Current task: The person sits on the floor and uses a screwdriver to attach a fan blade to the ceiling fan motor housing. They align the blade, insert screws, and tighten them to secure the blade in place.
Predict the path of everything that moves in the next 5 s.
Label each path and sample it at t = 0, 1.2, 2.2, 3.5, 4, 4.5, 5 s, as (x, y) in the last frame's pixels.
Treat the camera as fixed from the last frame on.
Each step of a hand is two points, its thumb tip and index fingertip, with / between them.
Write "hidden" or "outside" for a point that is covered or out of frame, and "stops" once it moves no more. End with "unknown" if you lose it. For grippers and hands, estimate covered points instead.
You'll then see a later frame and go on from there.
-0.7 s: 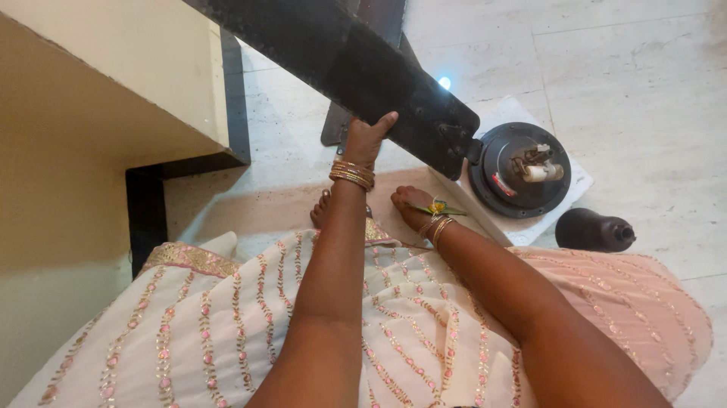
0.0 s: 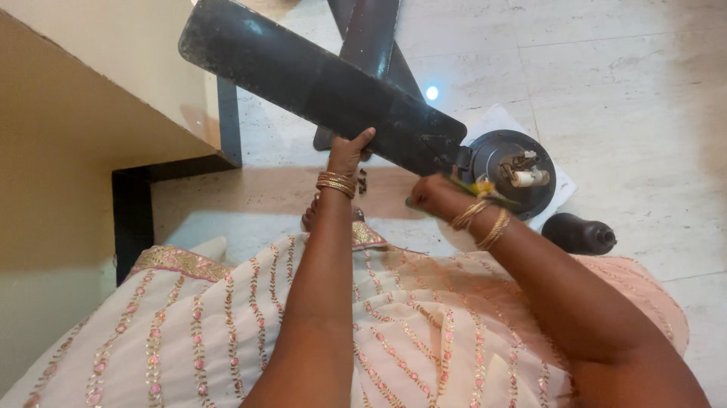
black ceiling fan blade: (324, 86) (329, 112) stops
left hand: (372, 129)/(365, 120) (361, 136)/(355, 128) (362, 131)/(358, 131) (357, 143)/(356, 142) stops
right hand: (414, 206)/(420, 209) (475, 159)/(470, 160) stops

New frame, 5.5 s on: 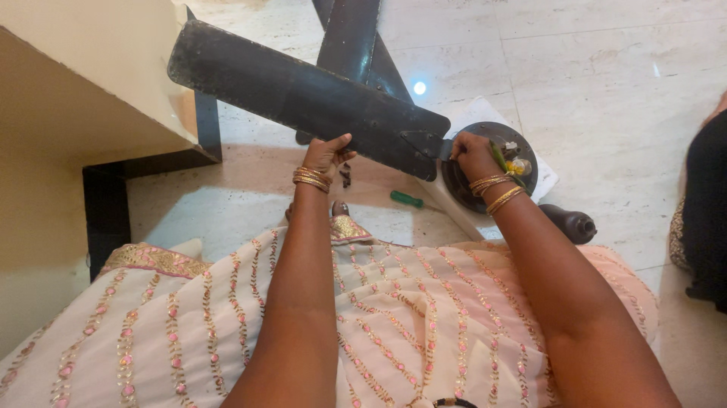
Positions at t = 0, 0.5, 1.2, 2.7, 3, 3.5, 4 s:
black ceiling fan blade: (310, 99) (309, 99) (311, 100) (309, 92) (317, 106) (334, 124) (333, 121)
left hand: (346, 134)/(344, 136) (346, 134)/(344, 135) (347, 133)/(344, 137) (346, 122)/(340, 117) (344, 129)/(338, 127) (339, 136)/(309, 142) (438, 174)/(448, 144)

